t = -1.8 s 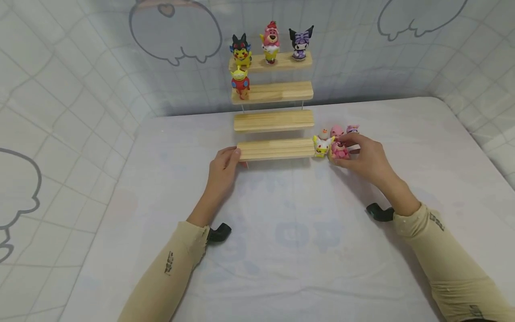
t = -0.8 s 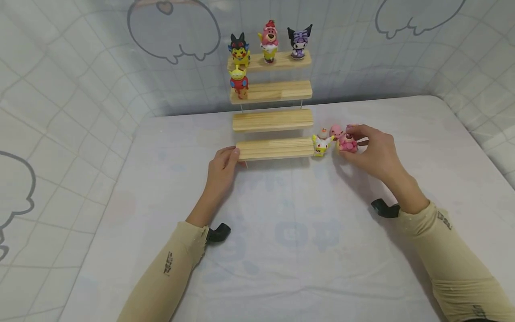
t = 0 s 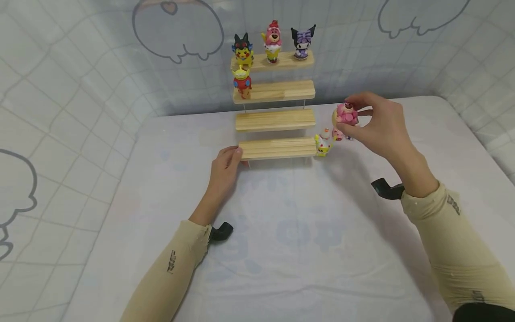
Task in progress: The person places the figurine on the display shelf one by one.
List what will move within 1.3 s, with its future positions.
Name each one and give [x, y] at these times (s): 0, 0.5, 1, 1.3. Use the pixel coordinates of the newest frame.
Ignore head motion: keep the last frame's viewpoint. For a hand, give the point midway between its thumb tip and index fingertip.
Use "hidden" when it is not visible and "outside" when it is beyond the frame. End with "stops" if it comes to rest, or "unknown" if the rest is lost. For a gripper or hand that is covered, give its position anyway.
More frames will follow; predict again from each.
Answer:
pink bear tart figurine: [346, 115] [312, 92] [286, 86] [278, 88]
right hand: [337, 112] [301, 91] [275, 86] [266, 87]

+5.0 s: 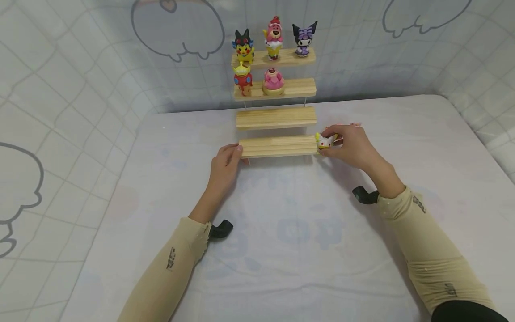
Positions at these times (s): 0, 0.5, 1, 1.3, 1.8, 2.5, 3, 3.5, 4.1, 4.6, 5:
white-hooded Pikachu figurine: [325, 142] [332, 134] [338, 94] [329, 82] [310, 74] [305, 72] stops
right hand: [317, 145] [326, 136] [330, 95] [321, 81] [299, 73] [299, 72] [299, 70] [307, 71] [326, 100] [347, 100] [349, 116]

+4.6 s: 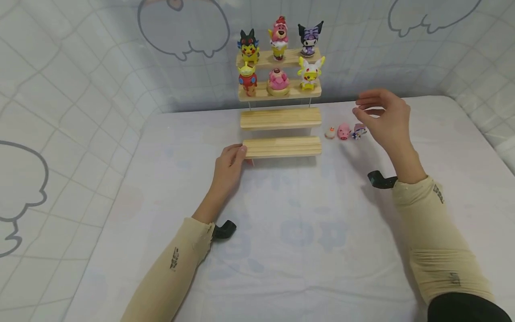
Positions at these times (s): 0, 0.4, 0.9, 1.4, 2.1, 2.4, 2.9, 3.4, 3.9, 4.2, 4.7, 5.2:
small purple figurine with pink bow: [359, 131] [359, 131] [358, 130] [363, 121] [348, 111] [325, 109] [287, 110] [257, 110] [251, 114] stops
right hand: [352, 101] [354, 117] [351, 127] [355, 119] [339, 109] [316, 108] [277, 110] [247, 109] [240, 115] [240, 114] [242, 114] [256, 119]

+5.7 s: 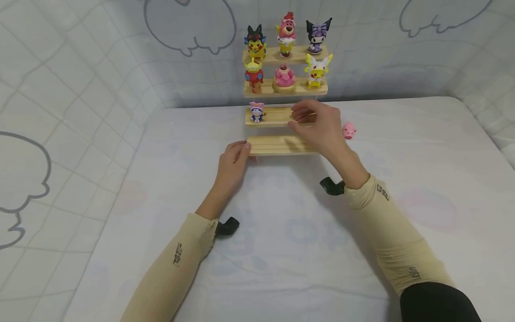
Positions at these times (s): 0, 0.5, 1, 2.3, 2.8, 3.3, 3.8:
pink pig figurine: [349, 131] [349, 131] [349, 131] [356, 118] [353, 109] [332, 109] [300, 111]
right hand: [284, 116] [326, 108] [345, 111] [349, 116] [346, 106] [323, 107] [289, 109]

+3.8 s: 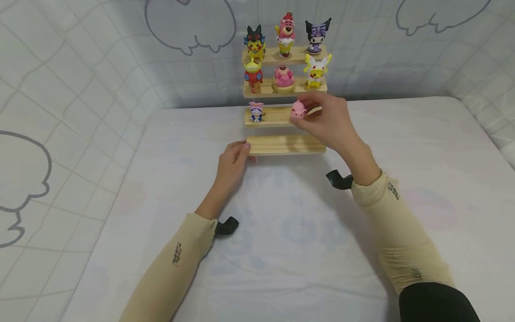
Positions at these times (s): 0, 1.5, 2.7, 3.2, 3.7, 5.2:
pink pig figurine: [299, 111] [285, 113] stops
tiny white chicken figurine: [335, 132] [335, 132] [335, 132] [336, 129] [343, 114] [312, 111]
right hand: [288, 109] [280, 113] [329, 114] [329, 129] [334, 114] [304, 108]

